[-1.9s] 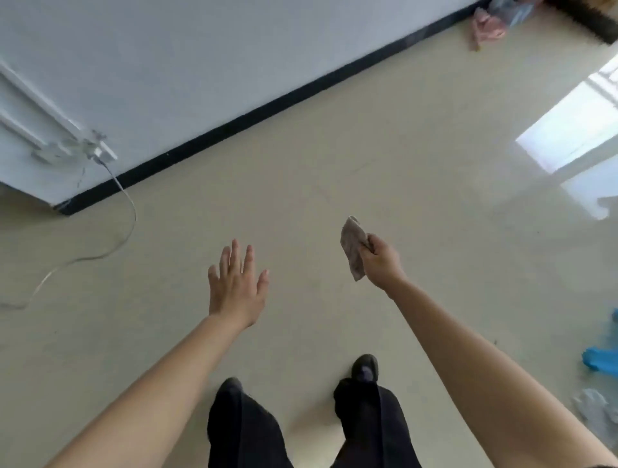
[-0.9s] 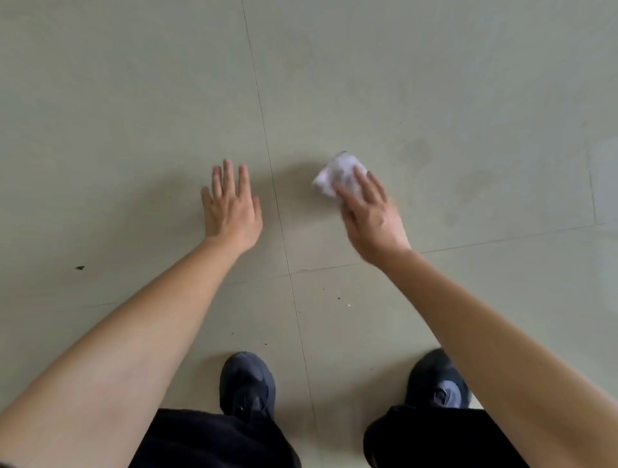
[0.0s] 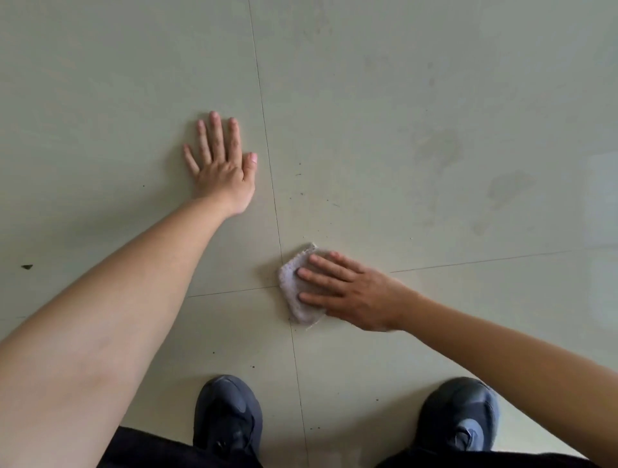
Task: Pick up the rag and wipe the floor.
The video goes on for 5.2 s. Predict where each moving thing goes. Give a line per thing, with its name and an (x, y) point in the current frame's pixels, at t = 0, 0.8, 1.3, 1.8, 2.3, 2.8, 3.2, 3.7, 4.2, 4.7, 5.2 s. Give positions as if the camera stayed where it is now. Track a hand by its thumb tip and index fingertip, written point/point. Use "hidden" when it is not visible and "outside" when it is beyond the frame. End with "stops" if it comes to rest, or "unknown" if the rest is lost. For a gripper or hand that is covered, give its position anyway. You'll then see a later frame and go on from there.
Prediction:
small grey-lilac rag: (304, 286) (389, 80) (315, 52) (337, 82) (309, 213) (314, 184) outside outside outside outside outside
left hand: (249, 153)/(229, 120) (234, 117)/(212, 85) (233, 118)/(213, 84) (233, 118)/(214, 84) (236, 115)/(215, 84) (240, 113)/(217, 74) (218, 116)/(211, 80) (215, 40)/(209, 12) (225, 22)/(213, 1) (225, 24)/outside outside
right hand: (325, 307)/(300, 285) (376, 109)/(380, 77) (327, 75)/(314, 50) (360, 101)/(339, 79) (325, 245)/(301, 214) (339, 207)/(311, 176) (380, 1)/outside outside (253, 1)/outside outside outside

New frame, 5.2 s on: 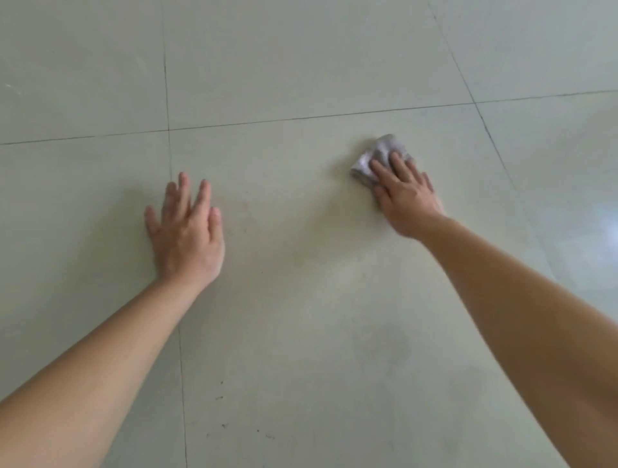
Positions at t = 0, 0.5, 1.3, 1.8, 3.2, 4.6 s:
small grey-lilac rag: (380, 161) (264, 153) (326, 291) (322, 381) (551, 386) (499, 209)
left hand: (213, 209)/(200, 183) (250, 217)/(238, 193) (243, 295)/(237, 264) (267, 311)/(265, 278) (348, 303)/(347, 269) (309, 234)/(298, 202)
right hand: (375, 184)/(375, 159) (263, 179)/(253, 160) (341, 329)/(322, 297) (327, 431)/(312, 388) (522, 401)/(541, 373) (481, 228)/(488, 209)

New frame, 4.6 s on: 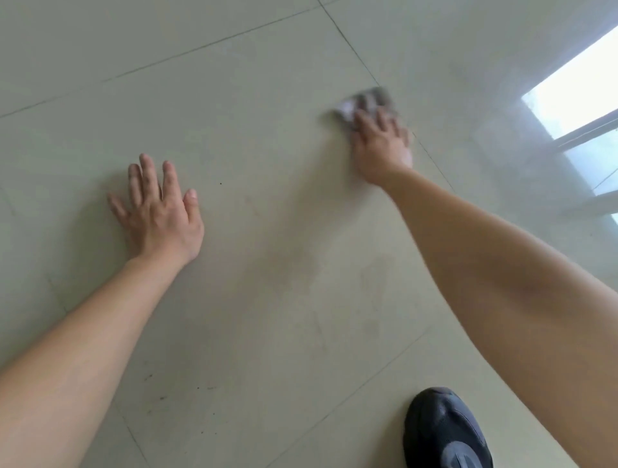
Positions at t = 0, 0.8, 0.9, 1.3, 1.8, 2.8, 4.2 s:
small grey-lilac rag: (365, 109) (340, 49) (254, 45) (332, 5) (334, 98) (572, 195) (502, 136)
left hand: (186, 194)/(162, 164) (195, 160)/(162, 136) (196, 159)/(163, 138) (196, 161)/(164, 138) (191, 164)/(163, 140) (434, 200)/(421, 160) (415, 88)/(400, 57)
right hand: (355, 133)/(358, 113) (322, 68)/(331, 47) (251, 72)/(245, 49) (319, 20)/(324, 9) (340, 126)/(330, 102) (553, 217)/(556, 198) (491, 170)/(492, 142)

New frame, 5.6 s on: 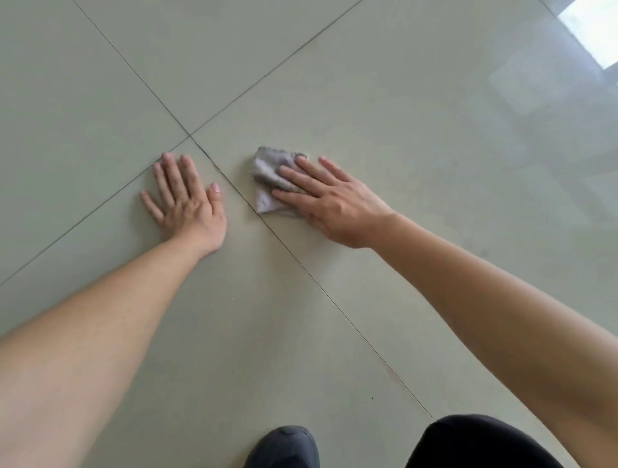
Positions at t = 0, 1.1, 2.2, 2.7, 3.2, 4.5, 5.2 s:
small grey-lilac rag: (279, 179) (331, 71) (533, 161) (399, 155) (345, 44) outside (582, 7)
left hand: (209, 186)/(179, 159) (216, 188)/(180, 159) (335, 116)/(300, 80) (332, 116)/(302, 80) (330, 122)/(300, 80) (437, 96)/(373, 20) (397, 69)/(369, 32)
right hand: (305, 206)/(280, 183) (319, 114)/(316, 78) (494, 178)/(516, 156) (399, 190)/(390, 162) (346, 84)/(335, 53) outside (561, 33)/(566, 11)

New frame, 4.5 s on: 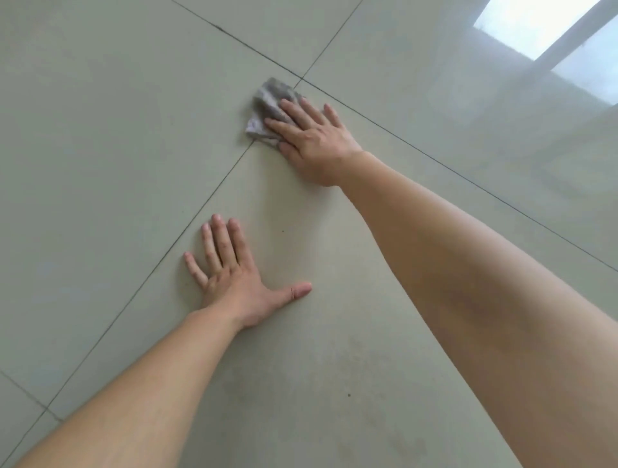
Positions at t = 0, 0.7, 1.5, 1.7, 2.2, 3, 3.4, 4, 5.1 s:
small grey-lilac rag: (273, 113) (439, 143) (503, 245) (412, 335) (584, 269) (553, 342) (552, 429) (473, 215) outside
left hand: (312, 282)/(225, 218) (269, 251)/(230, 219) (271, 248)/(229, 218) (288, 257)/(258, 222) (393, 306)/(374, 262) (395, 306)/(377, 262) (375, 326)/(367, 282) (377, 346)/(360, 288) outside
right hand: (282, 141)/(272, 119) (426, 171)/(426, 144) (479, 279)/(482, 245) (417, 387)/(400, 349) (544, 296)/(557, 265) (516, 375)/(533, 335) (523, 457)/(541, 415) (450, 252)/(451, 210) outside

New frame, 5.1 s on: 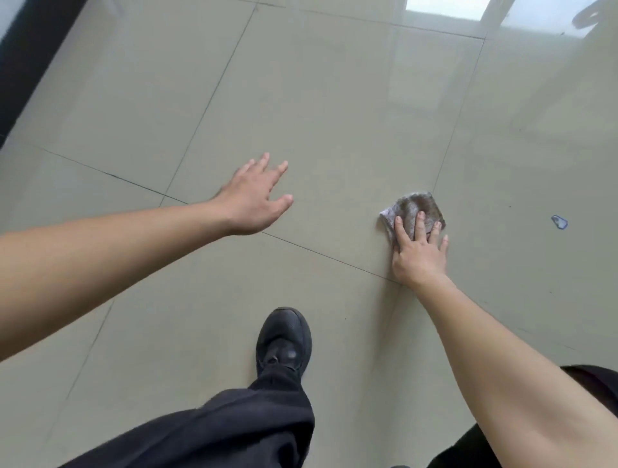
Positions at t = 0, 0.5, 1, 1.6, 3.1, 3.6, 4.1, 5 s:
small grey-lilac rag: (412, 218) (415, 167) (303, 179) (264, 172) (426, 110) (353, 254) (449, 135) (436, 81)
left hand: (289, 193)/(280, 157) (266, 231)/(249, 211) (227, 224)/(206, 215) (189, 220)/(173, 212) (180, 193)/(162, 190) (291, 160)/(273, 144) (291, 156)/(273, 137) (324, 119)/(294, 104)
right hand: (399, 249)/(399, 219) (394, 187)/(418, 160) (313, 200)/(304, 186) (276, 188)/(265, 177) (406, 126)/(422, 109) (369, 278)/(350, 256) (426, 152)/(440, 134) (424, 98)/(427, 83)

